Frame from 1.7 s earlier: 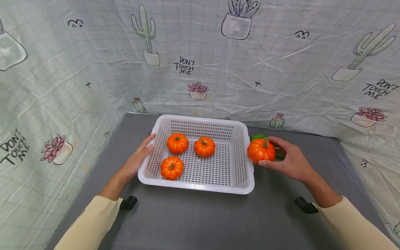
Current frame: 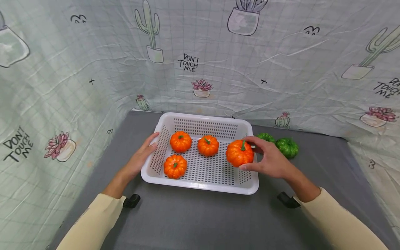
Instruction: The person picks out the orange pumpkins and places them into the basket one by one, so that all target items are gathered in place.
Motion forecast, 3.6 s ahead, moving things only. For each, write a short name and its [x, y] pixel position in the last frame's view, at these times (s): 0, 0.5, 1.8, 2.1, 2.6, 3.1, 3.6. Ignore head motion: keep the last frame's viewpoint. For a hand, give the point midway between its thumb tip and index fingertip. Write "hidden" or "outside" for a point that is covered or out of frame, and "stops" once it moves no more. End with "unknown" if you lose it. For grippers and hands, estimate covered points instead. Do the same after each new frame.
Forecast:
orange pumpkin: [240, 153] [232, 156] [217, 159] [215, 161] [211, 164] [210, 167] hidden
right hand: [239, 154] [231, 157] [215, 161] [212, 162] [208, 165] [207, 167] unknown

